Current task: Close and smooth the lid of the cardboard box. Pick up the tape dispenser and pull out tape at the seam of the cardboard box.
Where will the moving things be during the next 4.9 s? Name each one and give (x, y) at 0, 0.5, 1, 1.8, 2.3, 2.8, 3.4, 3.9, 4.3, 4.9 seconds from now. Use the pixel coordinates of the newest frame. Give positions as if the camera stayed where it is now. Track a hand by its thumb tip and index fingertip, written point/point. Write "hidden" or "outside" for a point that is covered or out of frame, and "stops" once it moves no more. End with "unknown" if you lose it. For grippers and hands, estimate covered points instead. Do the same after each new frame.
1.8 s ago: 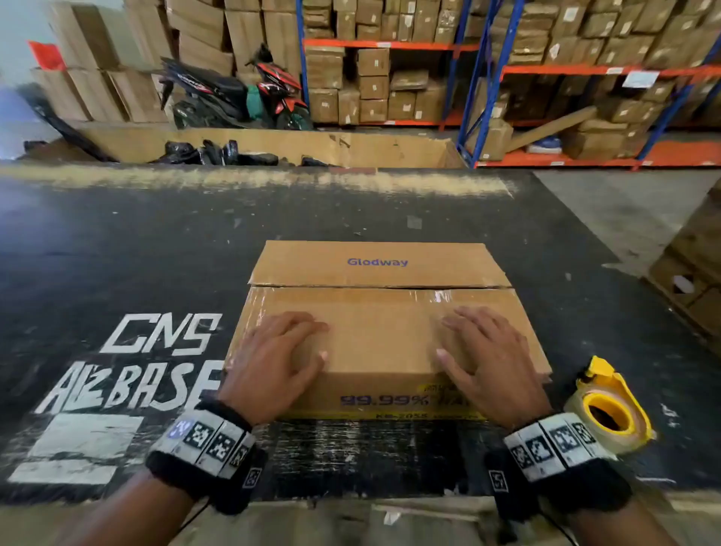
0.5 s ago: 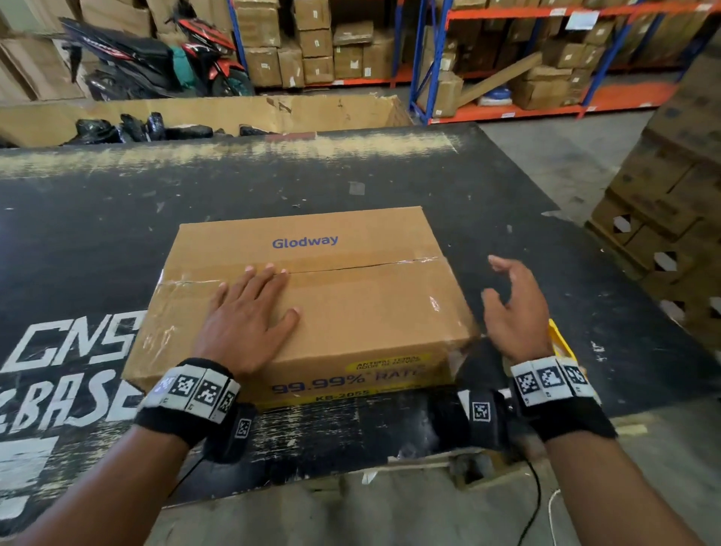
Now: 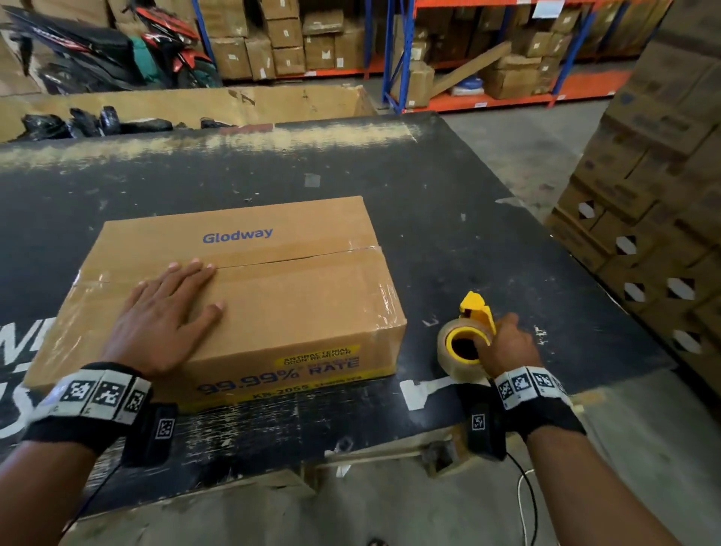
yellow tape dispenser with clear tape roll: (467, 338) (382, 199) (218, 227) (43, 241) (53, 241) (48, 250) (87, 250) (318, 218) (308, 214) (423, 204)
left hand: (219, 301)/(209, 264) (221, 301)/(209, 263) (175, 308)/(151, 260) (23, 252)/(44, 240) (27, 274)/(30, 261) (63, 296)/(66, 278) (96, 310)/(78, 258) (107, 312)/(88, 262) (186, 293)/(167, 243) (302, 296)/(276, 249)
right hand: (477, 339)/(500, 332) (385, 203)/(401, 166) (240, 237)/(220, 198) (94, 258)/(71, 215) (99, 255)/(84, 222) (87, 261)/(74, 235) (107, 259)/(79, 237) (347, 243)/(308, 212) (329, 231)/(296, 213) (437, 231)/(397, 204)

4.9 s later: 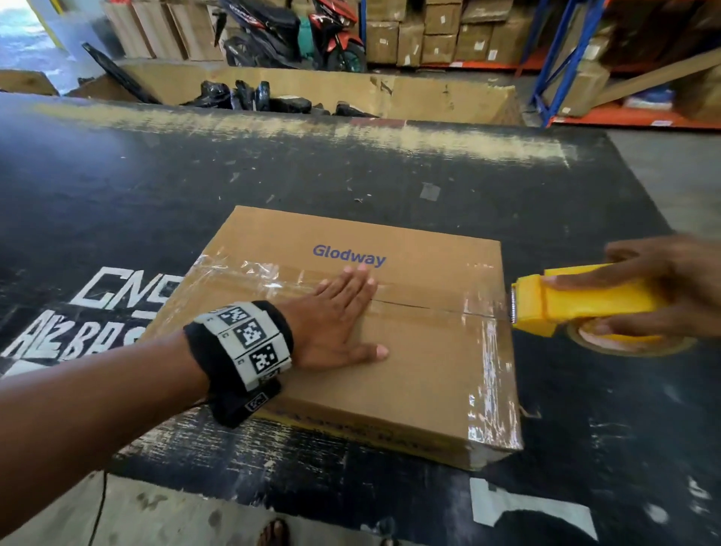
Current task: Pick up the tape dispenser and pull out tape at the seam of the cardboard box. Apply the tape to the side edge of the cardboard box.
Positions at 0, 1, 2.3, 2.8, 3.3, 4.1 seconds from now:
yellow tape dispenser with clear tape roll: (595, 306) (677, 375) (517, 295) (502, 305) (514, 444) outside
left hand: (386, 351)/(373, 280) (545, 366)/(524, 358) (489, 226)/(498, 219) (491, 234)/(513, 229) (482, 281)/(509, 262) (484, 284)/(510, 254)
right hand: (599, 340)/(544, 279) (673, 380)/(675, 320) (488, 287)/(550, 244) (476, 300)/(528, 261) (480, 418)/(531, 363) outside

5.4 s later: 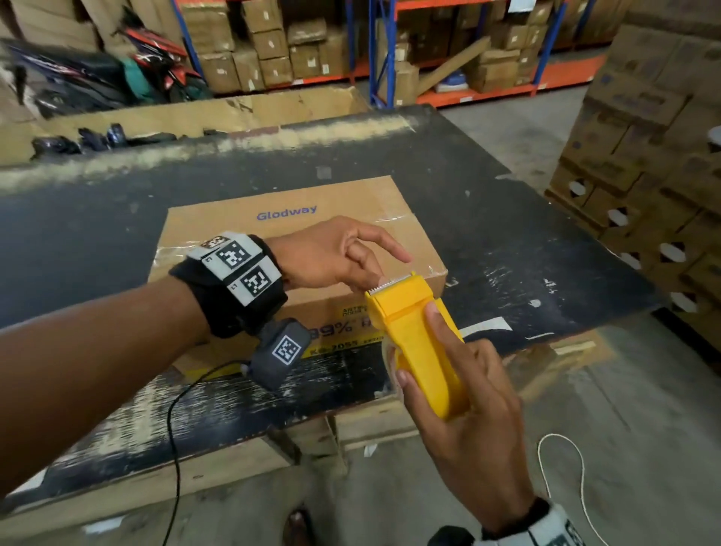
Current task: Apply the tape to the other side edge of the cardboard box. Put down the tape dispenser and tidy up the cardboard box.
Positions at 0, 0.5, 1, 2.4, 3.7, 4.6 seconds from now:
yellow tape dispenser with clear tape roll: (418, 346) (234, 289) (82, 242) (127, 400) (485, 296) (478, 283)
left hand: (383, 286)/(403, 265) (191, 152)/(208, 138) (177, 181)/(190, 173) (176, 234)/(206, 215) (425, 292)/(441, 249) (400, 265)/(399, 230)

